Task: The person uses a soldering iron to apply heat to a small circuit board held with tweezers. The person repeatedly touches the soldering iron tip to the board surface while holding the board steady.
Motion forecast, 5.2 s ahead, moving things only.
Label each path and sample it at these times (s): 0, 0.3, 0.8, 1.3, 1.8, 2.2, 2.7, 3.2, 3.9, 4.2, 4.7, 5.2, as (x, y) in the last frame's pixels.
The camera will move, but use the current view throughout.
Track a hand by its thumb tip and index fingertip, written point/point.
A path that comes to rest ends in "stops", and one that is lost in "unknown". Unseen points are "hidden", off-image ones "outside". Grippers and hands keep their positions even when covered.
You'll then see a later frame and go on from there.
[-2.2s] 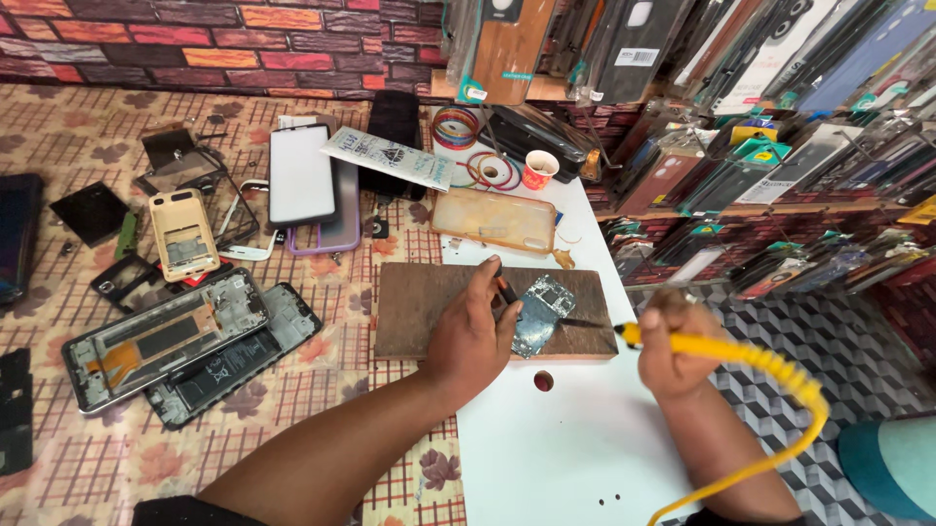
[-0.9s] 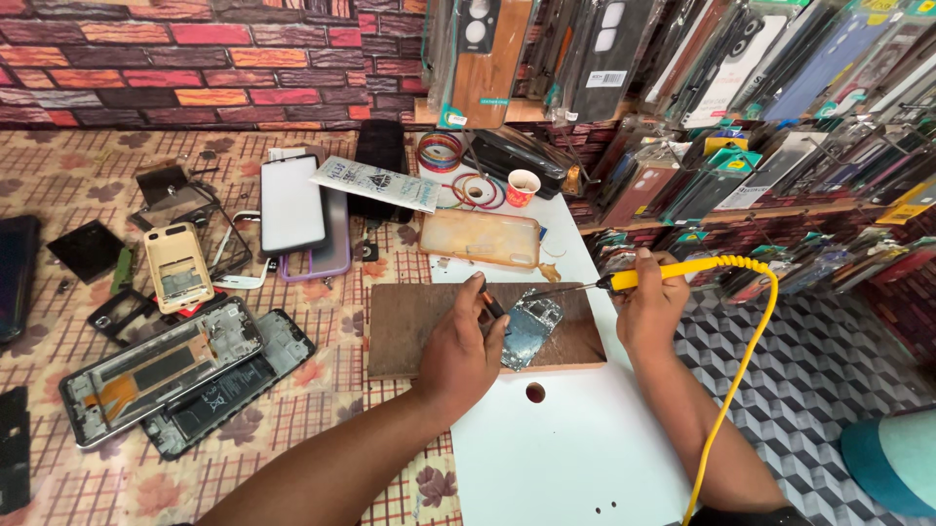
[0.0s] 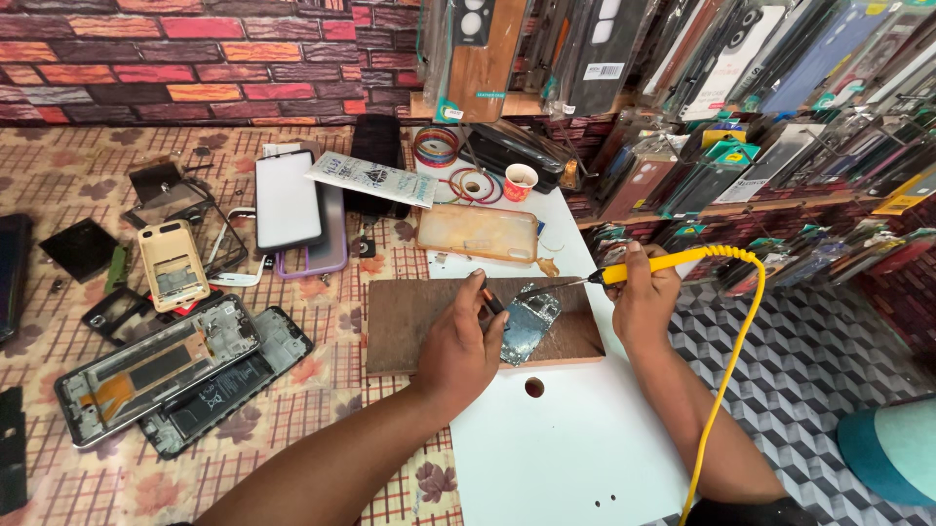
yellow soldering iron: (645, 266) (644, 289) (651, 262) (653, 262) (641, 296) (658, 272) (655, 270) (654, 269) (663, 270) (662, 272) (670, 277) (679, 280)
right hand: (636, 246)/(629, 265) (628, 267)/(623, 281) (645, 239)/(642, 257) (646, 241)/(641, 259) (628, 274)/(623, 288) (661, 251)/(651, 266) (657, 247)/(648, 264) (653, 246)/(645, 265) (662, 246)/(659, 265) (661, 248)/(656, 266) (667, 253)/(659, 273) (672, 253)/(664, 271)

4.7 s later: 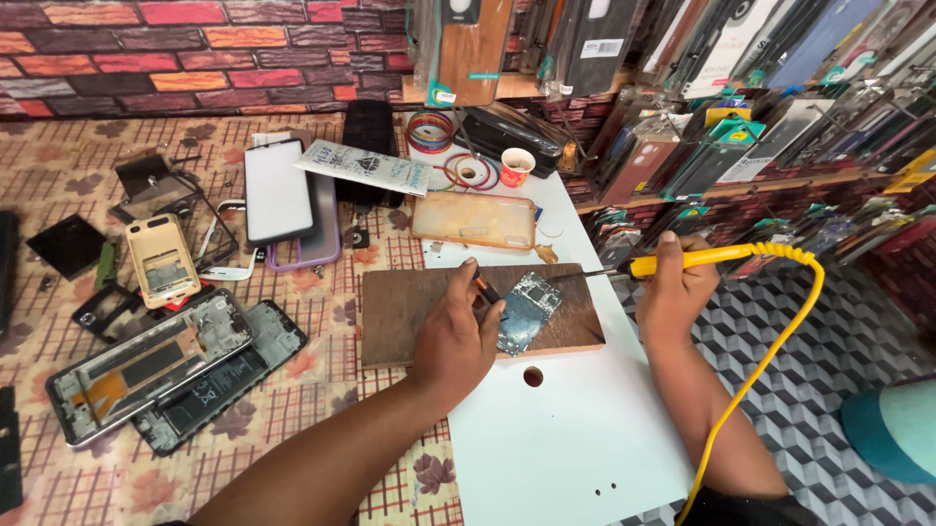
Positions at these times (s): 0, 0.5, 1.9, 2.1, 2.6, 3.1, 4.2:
yellow soldering iron: (673, 262) (682, 265) (664, 251) (667, 266) (687, 289) (681, 285) (682, 312)
right hand: (670, 237)/(661, 258) (675, 238)/(667, 256) (669, 230)/(657, 243) (659, 256)/(655, 259) (676, 272)/(668, 282) (662, 270)/(650, 278) (667, 295)/(660, 296)

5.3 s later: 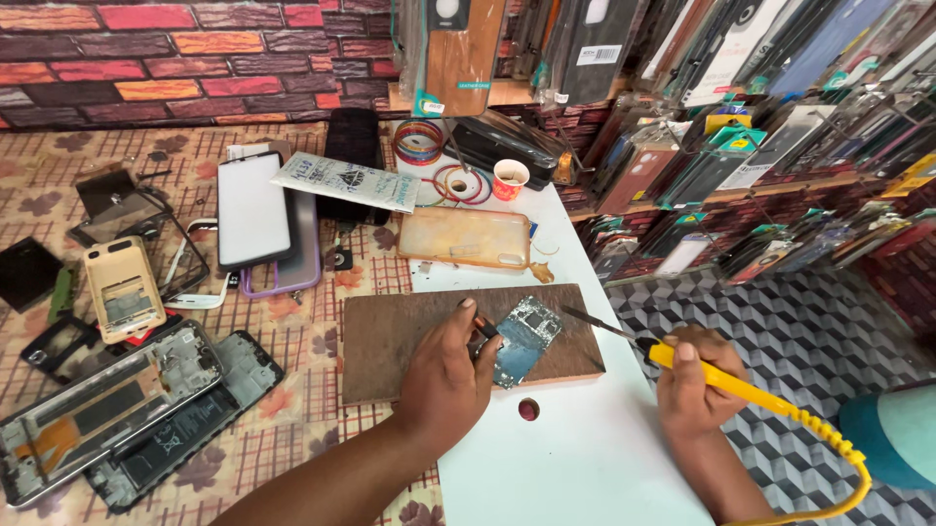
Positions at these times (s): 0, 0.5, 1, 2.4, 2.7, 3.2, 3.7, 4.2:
yellow soldering iron: (699, 371) (687, 373) (664, 401) (658, 419) (690, 385) (685, 387) (685, 388) (678, 405)
right hand: (686, 347)/(686, 349) (669, 348)/(668, 355) (643, 373)/(650, 380) (633, 383)/(639, 391) (674, 354)/(676, 365) (668, 359)/(669, 369) (666, 358)/(669, 372) (651, 369)/(657, 377)

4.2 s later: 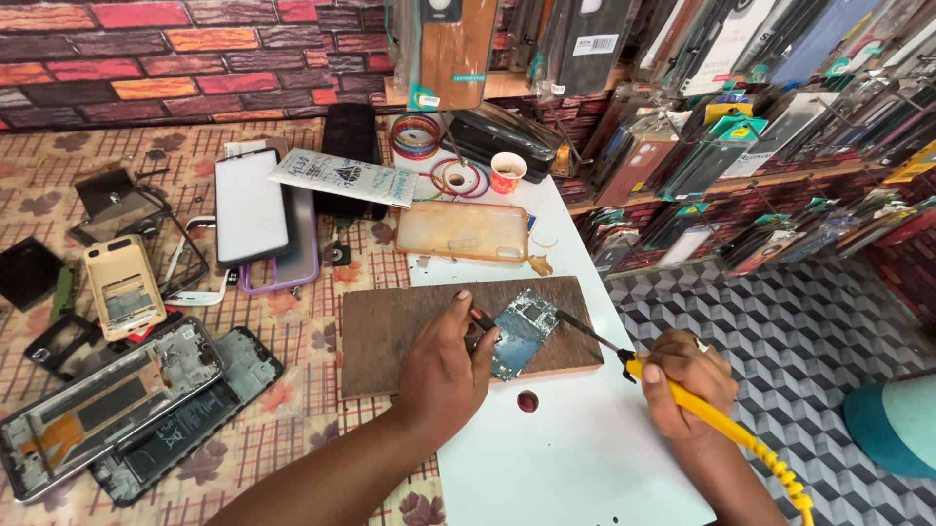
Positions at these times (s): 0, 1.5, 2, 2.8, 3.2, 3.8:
yellow soldering iron: (676, 393) (719, 388) (662, 378) (678, 332) (701, 347) (689, 353)
small blue circuit board: (521, 333) (523, 342) (516, 336) (512, 324) (515, 319) (508, 316)
orange and black tweezers: (483, 319) (469, 312) (464, 313) (472, 313) (481, 320) (478, 318)
left hand: (495, 336)/(463, 296) (489, 329)/(440, 284) (485, 329)/(436, 282) (488, 333)/(449, 287) (495, 339)/(469, 297) (491, 336)/(465, 300)
right hand: (649, 358)/(655, 366) (694, 369)/(694, 375) (624, 359)/(624, 361) (647, 315)/(647, 321) (684, 323)/(680, 328) (669, 331)/(667, 335)

